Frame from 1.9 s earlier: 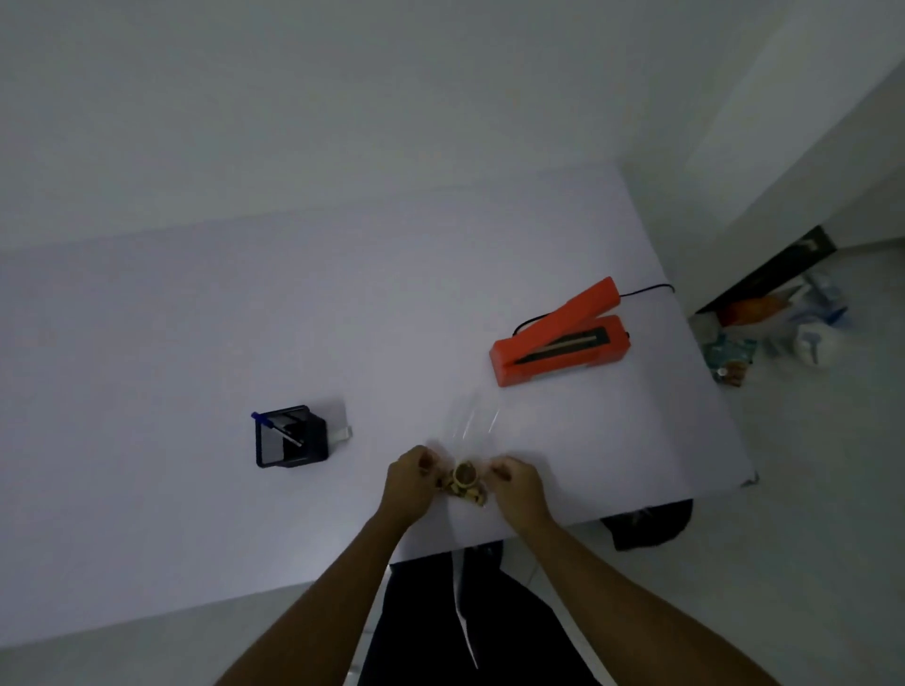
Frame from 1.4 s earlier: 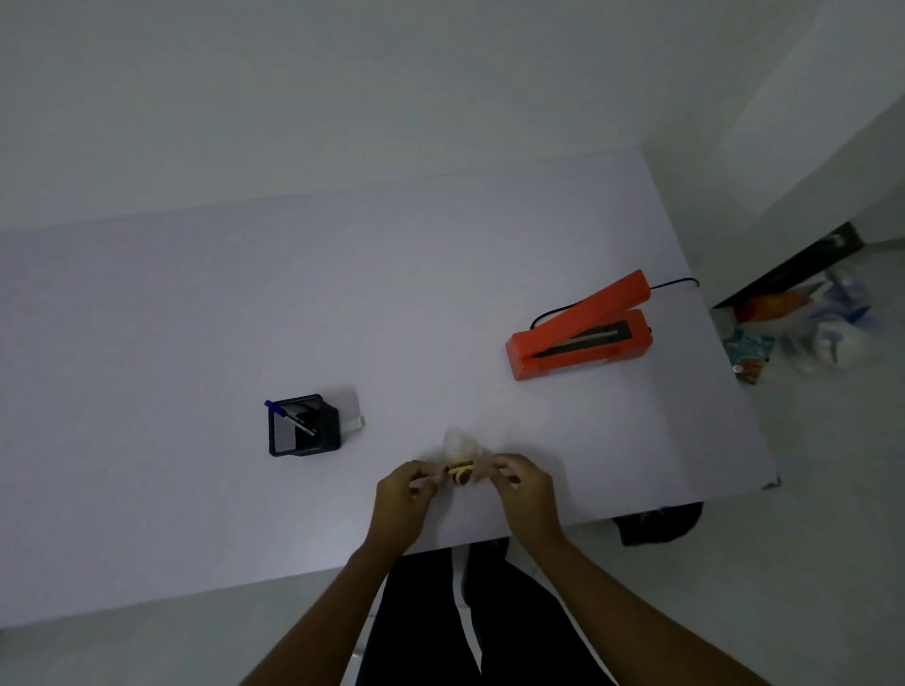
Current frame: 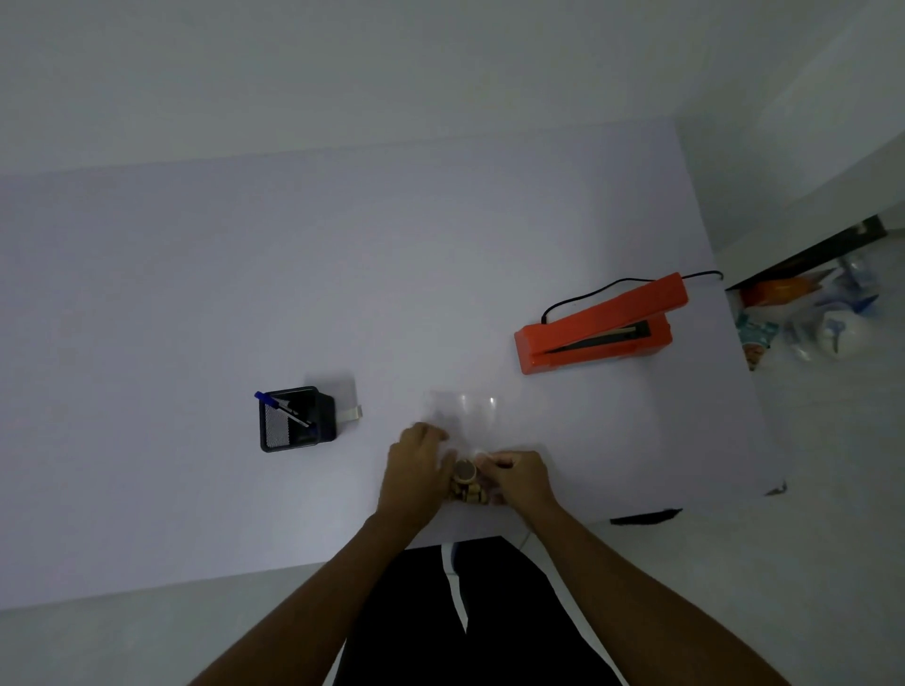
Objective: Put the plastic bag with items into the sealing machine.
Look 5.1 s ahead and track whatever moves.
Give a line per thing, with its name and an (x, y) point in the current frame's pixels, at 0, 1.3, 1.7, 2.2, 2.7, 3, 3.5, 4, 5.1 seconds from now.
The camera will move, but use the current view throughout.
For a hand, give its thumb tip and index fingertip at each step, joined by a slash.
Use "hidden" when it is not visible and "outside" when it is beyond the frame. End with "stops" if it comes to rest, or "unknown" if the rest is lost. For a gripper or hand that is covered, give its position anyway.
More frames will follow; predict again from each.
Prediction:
clear plastic bag of brass fittings: (468, 450) (459, 443) (462, 467) (459, 443) (470, 457) (468, 455) (470, 446) (464, 453) (619, 388)
left hand: (450, 451)/(443, 437) (518, 526)/(479, 465) (521, 519)/(481, 461) (522, 524)/(482, 470) (519, 525)/(482, 470) (514, 522)/(483, 470) (477, 466)/(457, 445) (449, 428)/(452, 440) (596, 376)/(603, 382)
right hand: (476, 457)/(477, 470) (490, 383)/(472, 394) (441, 417)/(426, 431) (470, 374)/(455, 383) (515, 438)/(509, 430) (485, 452)/(499, 416) (476, 435)/(477, 429) (490, 427)/(491, 422) (646, 392)/(637, 393)

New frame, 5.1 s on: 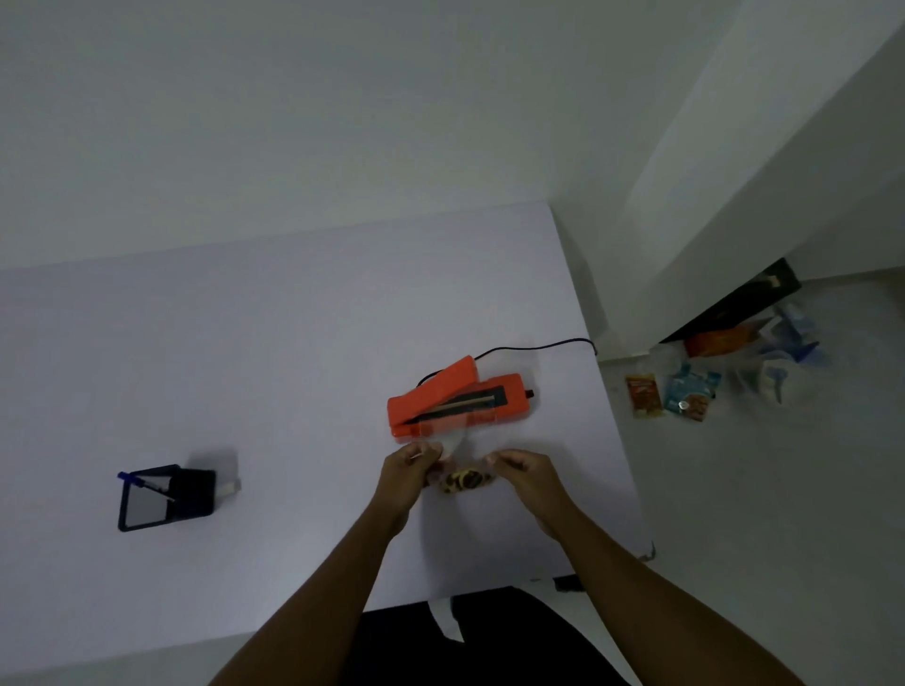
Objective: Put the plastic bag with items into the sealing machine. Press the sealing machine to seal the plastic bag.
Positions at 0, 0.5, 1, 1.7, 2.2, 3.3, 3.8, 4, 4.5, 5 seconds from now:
left hand: (438, 447)/(449, 452) (427, 422)/(439, 431) (427, 419)/(437, 427) (426, 421)/(433, 429) (425, 423)/(437, 431) (425, 422)/(434, 430) (424, 417)/(440, 430) (426, 417)/(440, 430) (426, 425)/(434, 435) (424, 423)/(432, 436)
right hand: (489, 461)/(483, 461) (488, 442)/(484, 454) (510, 411)/(507, 427) (509, 333)/(489, 353) (471, 354)/(474, 353) (491, 364)/(494, 360) (518, 376)/(518, 371) (520, 378)/(521, 375) (520, 386)/(523, 385) (519, 386)/(521, 386)

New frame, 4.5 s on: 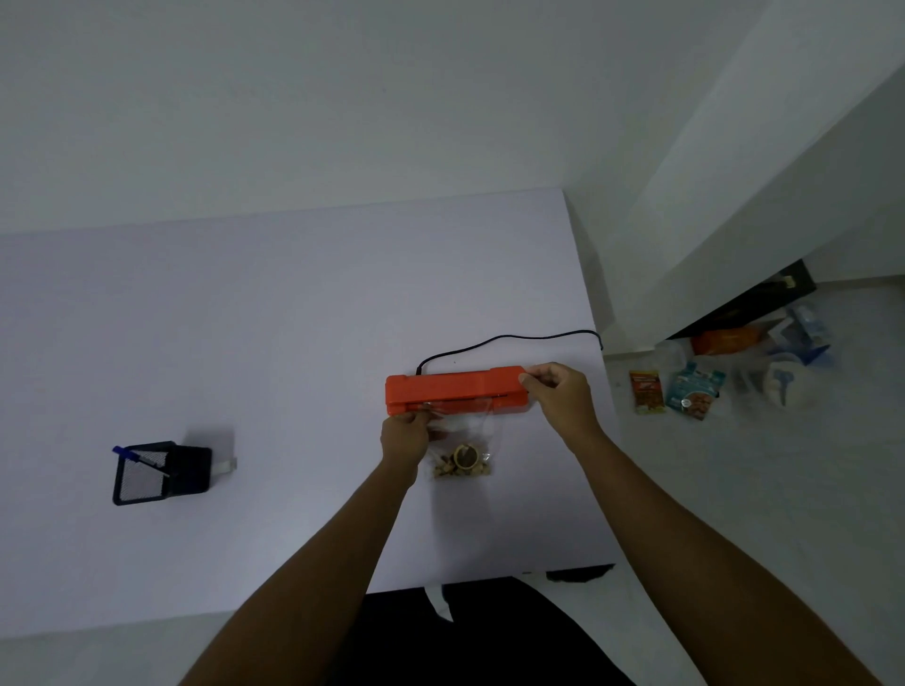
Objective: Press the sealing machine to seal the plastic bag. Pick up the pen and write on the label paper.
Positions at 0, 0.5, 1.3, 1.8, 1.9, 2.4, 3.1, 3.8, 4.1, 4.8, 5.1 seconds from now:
clear plastic bag of brass fittings: (462, 438) (461, 438) (459, 438) (456, 438) (456, 439) (454, 442) (450, 437) (324, 456) (224, 453) (268, 470) (271, 472)
left hand: (426, 414)/(433, 424) (423, 412)/(431, 425) (424, 410)/(432, 419) (423, 412)/(438, 416) (423, 414)/(439, 420) (422, 409)/(427, 412) (419, 406)/(431, 412) (302, 425)/(323, 429) (220, 420)/(244, 417) (266, 474)/(267, 477) (263, 480)/(262, 475)
right hand: (523, 379)/(526, 378) (522, 379)/(524, 379) (523, 378)/(524, 378) (520, 369)/(518, 365) (510, 360)/(508, 357) (482, 388)/(472, 393) (483, 422)/(481, 417) (372, 448)/(368, 431) (295, 444)/(289, 442) (310, 464)/(311, 462) (316, 466)/(327, 458)

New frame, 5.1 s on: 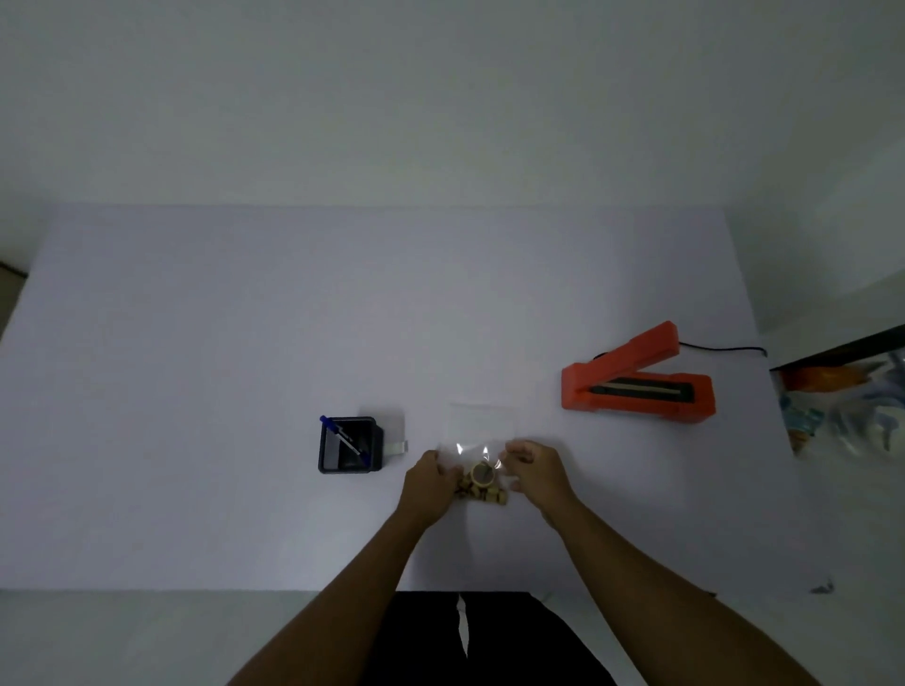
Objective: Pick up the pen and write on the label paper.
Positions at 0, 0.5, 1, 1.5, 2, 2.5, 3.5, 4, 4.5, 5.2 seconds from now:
clear plastic bag of brass fittings: (481, 458) (418, 475) stops
black mesh pen holder: (351, 444) (351, 444) (350, 430) (309, 406) (280, 398) stops
blue marker pen: (342, 437) (342, 437) (331, 428) (313, 383) (327, 386) (326, 401) (397, 454) (421, 466) (442, 444) (388, 439)
small blue pen cap: hidden hidden hidden (308, 406) (326, 369) (315, 416) hidden hidden (309, 464) (309, 464)
left hand: (456, 466)/(446, 460) (322, 432)/(312, 432) (328, 449)/(315, 472) (276, 421)/(277, 441) (252, 406)/(245, 430) (274, 418)/(269, 449) (303, 453)/(299, 463) (326, 465)/(315, 449) (377, 454)/(375, 448) (367, 476)/(366, 477)
right hand: (502, 458)/(505, 451) (415, 427)/(405, 422) (342, 453)/(336, 435) (333, 405)/(309, 380) (300, 385)/(312, 373) (320, 376)/(300, 406) (391, 433)/(375, 455) (416, 445)/(399, 468) (428, 427)/(420, 432) (362, 423)/(360, 441)

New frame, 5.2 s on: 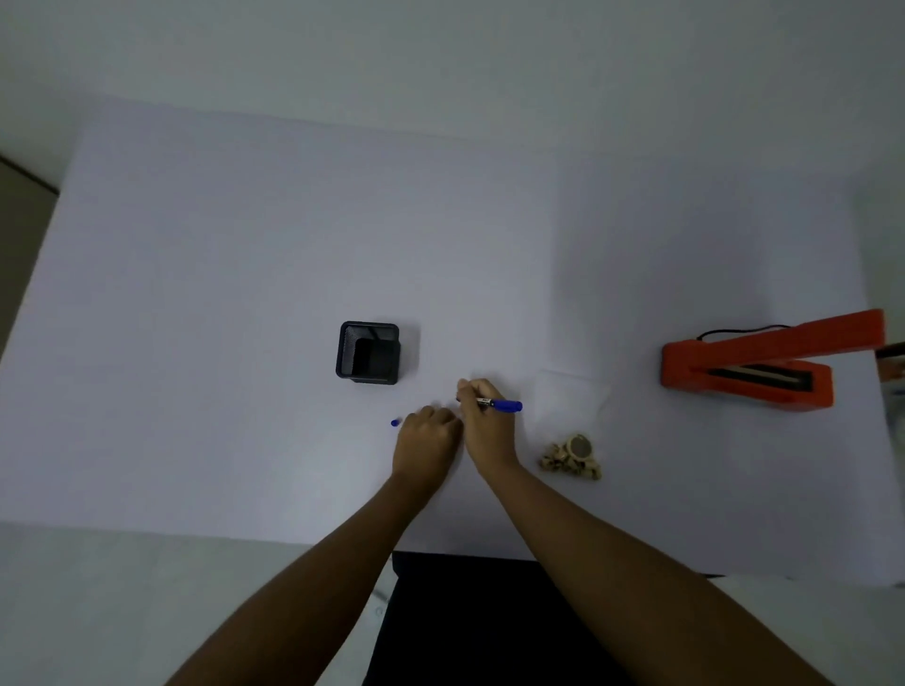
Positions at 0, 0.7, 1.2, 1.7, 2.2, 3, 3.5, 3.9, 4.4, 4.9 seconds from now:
blue marker pen: (491, 405) (493, 414) (485, 414) (482, 412) (484, 412) (485, 413) (478, 417) stops
left hand: (455, 439)/(454, 440) (453, 421)/(446, 428) stops
right hand: (463, 385)/(459, 403) (469, 401)/(463, 421) (462, 405)/(463, 430) (463, 404)/(466, 428) (467, 404)/(469, 428) (469, 404)/(474, 427) (466, 408)/(469, 427) stops

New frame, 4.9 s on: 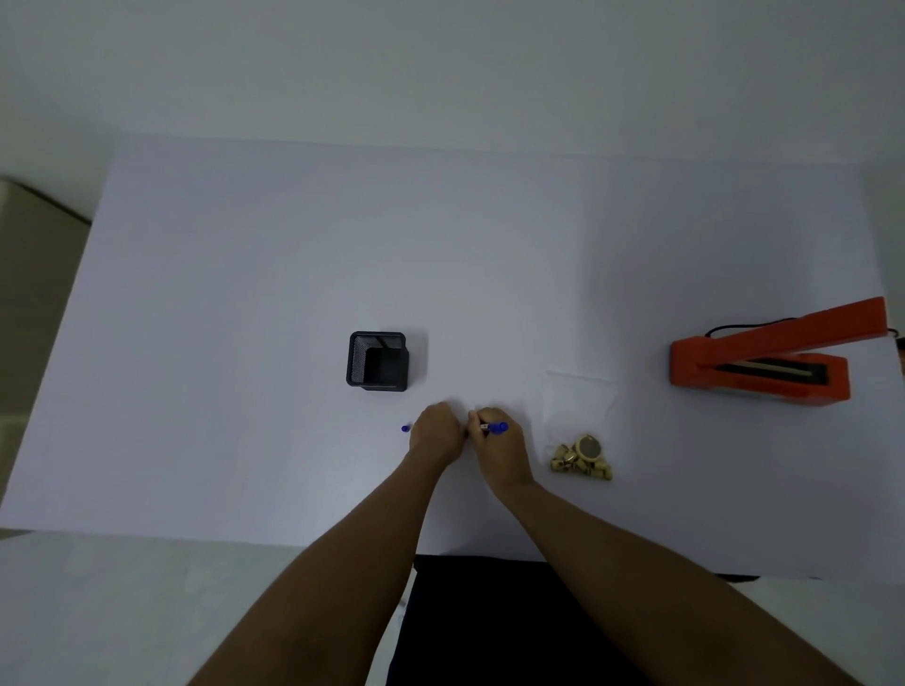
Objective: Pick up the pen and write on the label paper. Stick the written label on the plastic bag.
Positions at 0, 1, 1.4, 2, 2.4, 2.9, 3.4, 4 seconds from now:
blue marker pen: (488, 427) (489, 432) (507, 427) (511, 420) (495, 374) (504, 391) (475, 346) (500, 311)
small blue pen cap: (406, 427) (406, 427) (406, 427) (401, 412) (397, 398) (390, 375) (400, 337) (430, 296)
left hand: (459, 426)/(452, 434) (459, 427)/(452, 433) (466, 425)/(454, 433) (457, 428)/(448, 433) (385, 384)/(379, 393) (370, 373)/(387, 368) (372, 329)/(402, 332) (405, 271)/(429, 293)
right hand: (475, 417)/(477, 437) (477, 419)/(475, 438) (486, 410)/(484, 431) (488, 399)/(477, 418) (464, 363)/(454, 374) (476, 343)/(444, 376) (449, 294)/(407, 328) (458, 274)/(437, 288)

